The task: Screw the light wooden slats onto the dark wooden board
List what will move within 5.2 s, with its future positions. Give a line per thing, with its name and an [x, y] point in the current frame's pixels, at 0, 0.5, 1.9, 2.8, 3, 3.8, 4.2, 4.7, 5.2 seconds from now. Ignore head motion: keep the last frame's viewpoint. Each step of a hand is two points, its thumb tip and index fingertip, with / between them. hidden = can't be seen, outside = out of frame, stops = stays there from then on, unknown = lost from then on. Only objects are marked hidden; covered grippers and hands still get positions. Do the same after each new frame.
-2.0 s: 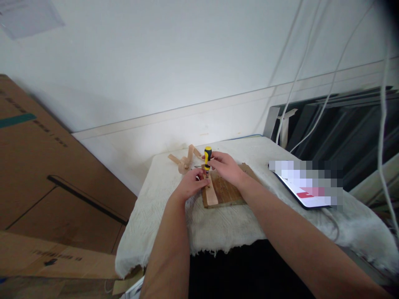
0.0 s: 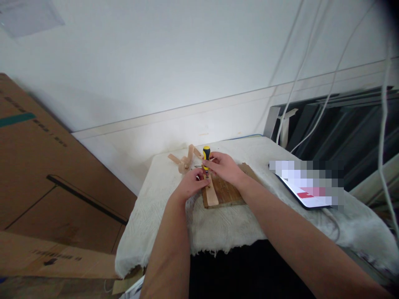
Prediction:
yellow and black screwdriver: [206, 158] [208, 160] [204, 158] [203, 159] [198, 161] [206, 158] [206, 160] [208, 160] [205, 162]

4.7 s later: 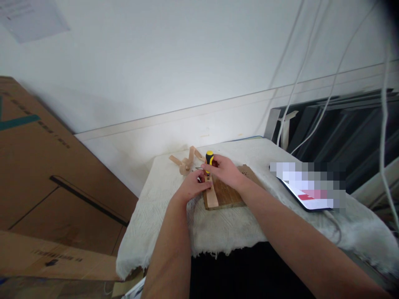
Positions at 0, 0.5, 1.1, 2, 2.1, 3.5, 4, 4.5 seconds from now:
right hand: [202, 165]/[206, 167] [205, 167]/[206, 169] [205, 165]/[204, 163] [208, 166]/[205, 165] [206, 166]/[206, 164] [202, 165]/[205, 169] [205, 158]/[213, 167] [208, 157]/[212, 165]

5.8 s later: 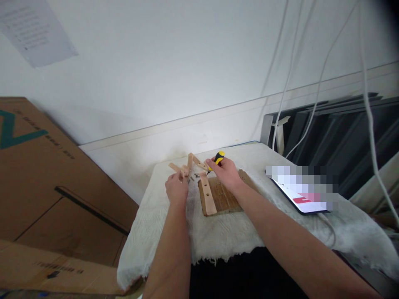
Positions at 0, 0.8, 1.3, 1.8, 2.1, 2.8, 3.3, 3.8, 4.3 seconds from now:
yellow and black screwdriver: [216, 161] [215, 163] [215, 163] [214, 163] [214, 164] [215, 164] [214, 164] [213, 166] [211, 170]
left hand: [184, 176]/[182, 173] [184, 176]/[183, 169] [199, 181]/[204, 176] [196, 180]/[200, 179] [196, 177]/[197, 178] [210, 193]/[211, 192] [210, 192]/[210, 193] [211, 196]/[213, 197] [211, 196]/[208, 198]
right hand: [208, 160]/[210, 166] [206, 162]/[209, 168] [206, 162]/[209, 168] [205, 163]/[208, 169] [205, 164]/[207, 170] [205, 163]/[208, 169] [205, 163]/[208, 169] [203, 168]/[206, 174] [202, 173]/[206, 177]

